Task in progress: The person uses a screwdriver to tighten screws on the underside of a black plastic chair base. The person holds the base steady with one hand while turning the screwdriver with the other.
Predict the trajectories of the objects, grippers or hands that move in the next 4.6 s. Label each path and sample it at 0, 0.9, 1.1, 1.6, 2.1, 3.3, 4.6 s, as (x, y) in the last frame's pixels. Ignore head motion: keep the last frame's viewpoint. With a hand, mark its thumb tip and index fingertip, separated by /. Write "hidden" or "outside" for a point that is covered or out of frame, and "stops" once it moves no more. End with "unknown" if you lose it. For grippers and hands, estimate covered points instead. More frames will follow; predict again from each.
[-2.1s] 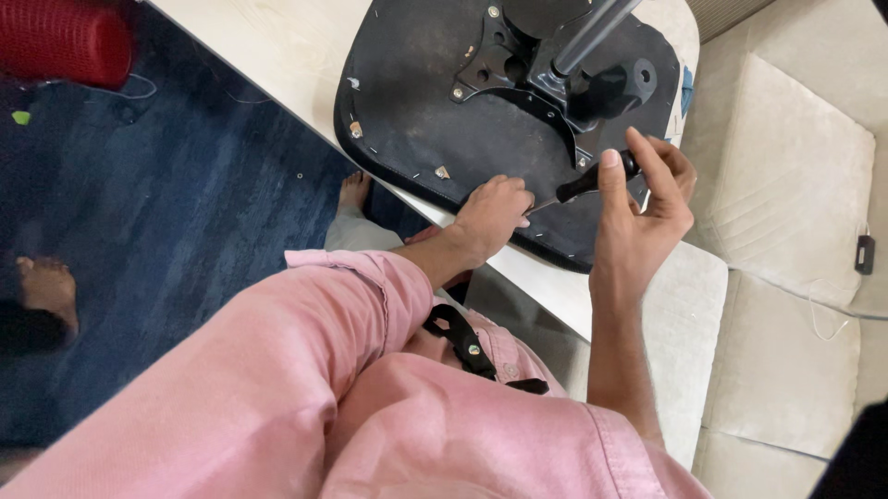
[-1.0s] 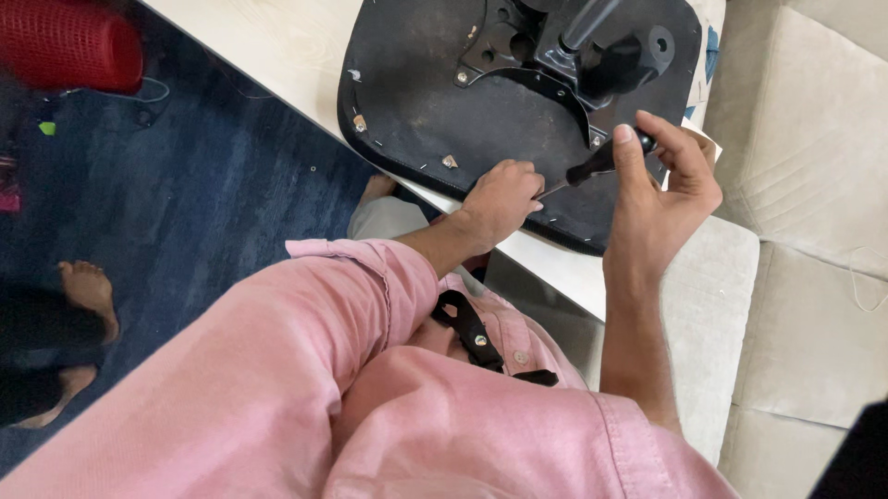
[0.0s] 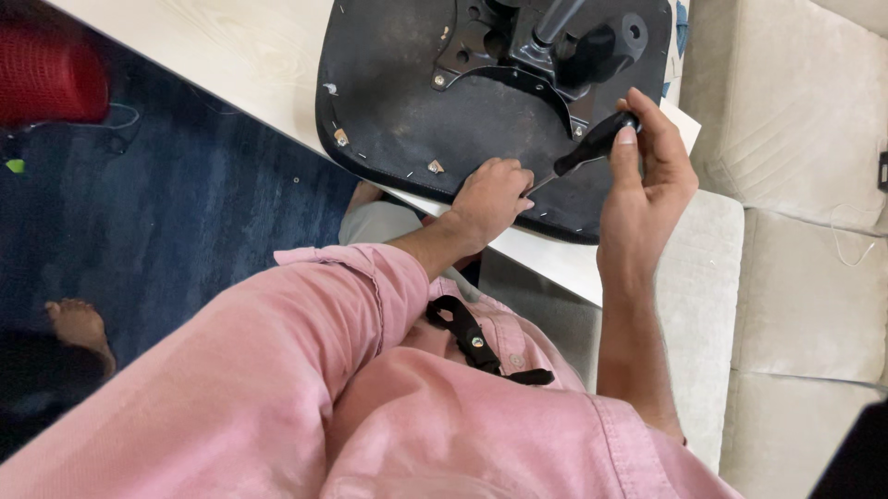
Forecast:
black-handled screwdriver: (580, 154) (575, 155) (570, 157) (571, 162) (569, 166) (589, 175) (572, 162)
left hand: (531, 204)/(522, 192) (532, 209)/(517, 196) (531, 208)/(518, 194) (529, 208)/(515, 195) (582, 191)/(572, 142) (591, 191)/(590, 159) (583, 179)/(580, 155)
right hand: (623, 136)/(632, 102) (610, 126)/(618, 89) (592, 130)/(606, 108) (596, 143)/(609, 119) (576, 145)/(609, 133) (579, 169)/(593, 149) (627, 167)/(582, 132)

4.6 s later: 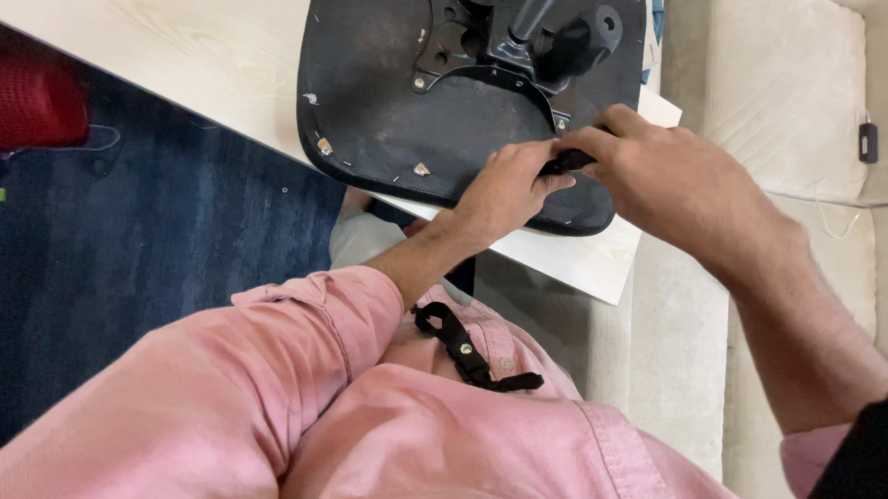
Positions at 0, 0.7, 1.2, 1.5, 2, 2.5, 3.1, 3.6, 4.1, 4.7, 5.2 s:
left hand: (574, 179)/(571, 155) (533, 190)/(532, 186) (529, 194)/(515, 196) (528, 196)/(513, 197) (552, 197)/(540, 167) (569, 189)/(558, 166) (559, 188)/(556, 171) (590, 186)/(571, 179) (582, 182)/(567, 185) (575, 184)/(564, 188) (575, 188)/(550, 191)
right hand: (618, 168)/(573, 133) (571, 132)/(618, 153) (627, 169)/(581, 144) (601, 173)/(592, 144) (573, 126)/(608, 150) (586, 177)/(584, 133) (592, 162)/(605, 144) (576, 142)/(599, 163) (563, 159)/(599, 155) (577, 196)/(565, 140) (573, 170)/(582, 152)

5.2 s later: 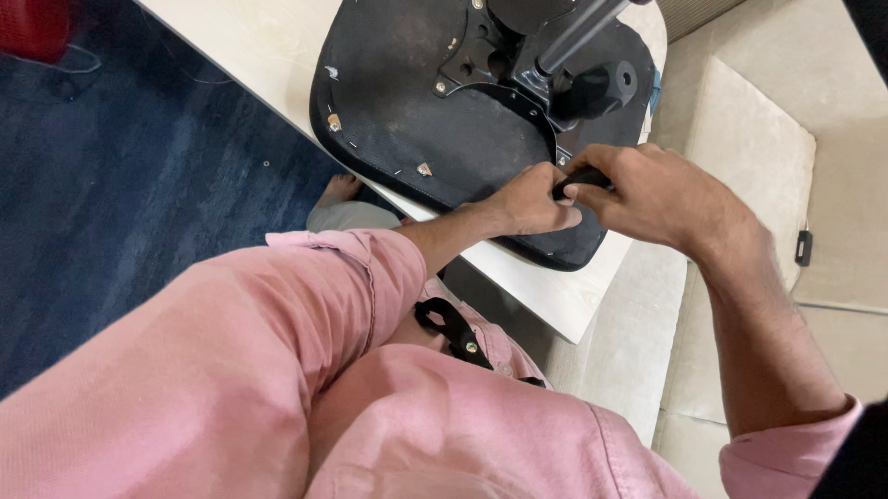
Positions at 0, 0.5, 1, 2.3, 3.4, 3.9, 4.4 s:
black-handled screwdriver: (574, 182) (570, 188) (575, 190) (573, 194) (566, 200) stops
left hand: (571, 213)/(548, 212) (586, 209)/(571, 197) (567, 215)/(555, 218) (588, 217)/(573, 173) (559, 229)/(545, 226) (556, 235)/(541, 223) (561, 230)/(554, 214)
right hand: (578, 192)/(585, 178) (576, 168)/(592, 184) (594, 205)/(583, 182) (576, 189)/(575, 176) (578, 201)/(576, 181) (582, 168)/(589, 196) (578, 192)/(576, 192)

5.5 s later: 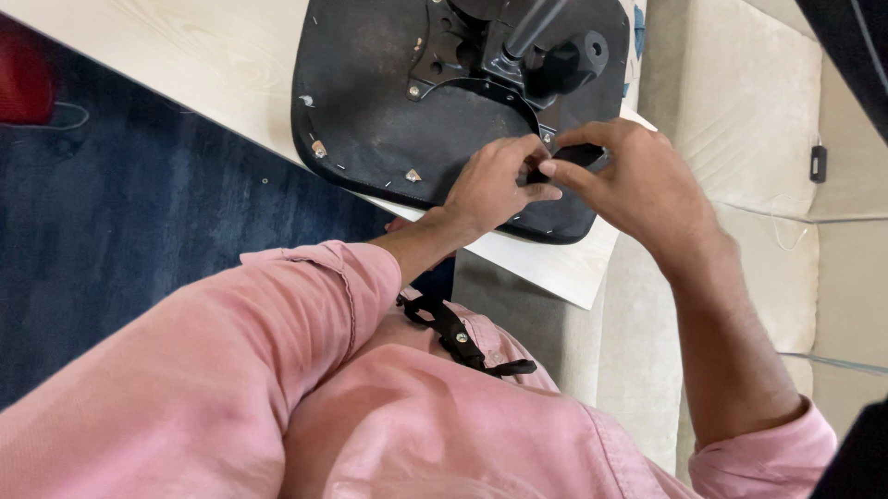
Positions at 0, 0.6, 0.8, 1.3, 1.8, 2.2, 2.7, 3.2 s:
left hand: (559, 197)/(545, 167) (564, 189)/(542, 161) (565, 196)/(539, 177) (550, 189)/(553, 162) (554, 202)/(532, 170) (556, 200)/(538, 163) (568, 191)/(552, 152) (555, 185)/(565, 147)
right hand: (558, 175)/(570, 152) (553, 172)/(537, 156) (557, 172)/(555, 144) (567, 157)/(579, 138) (563, 165)/(578, 149) (561, 164)/(572, 154) (586, 173)/(544, 149) (563, 168)/(560, 125)

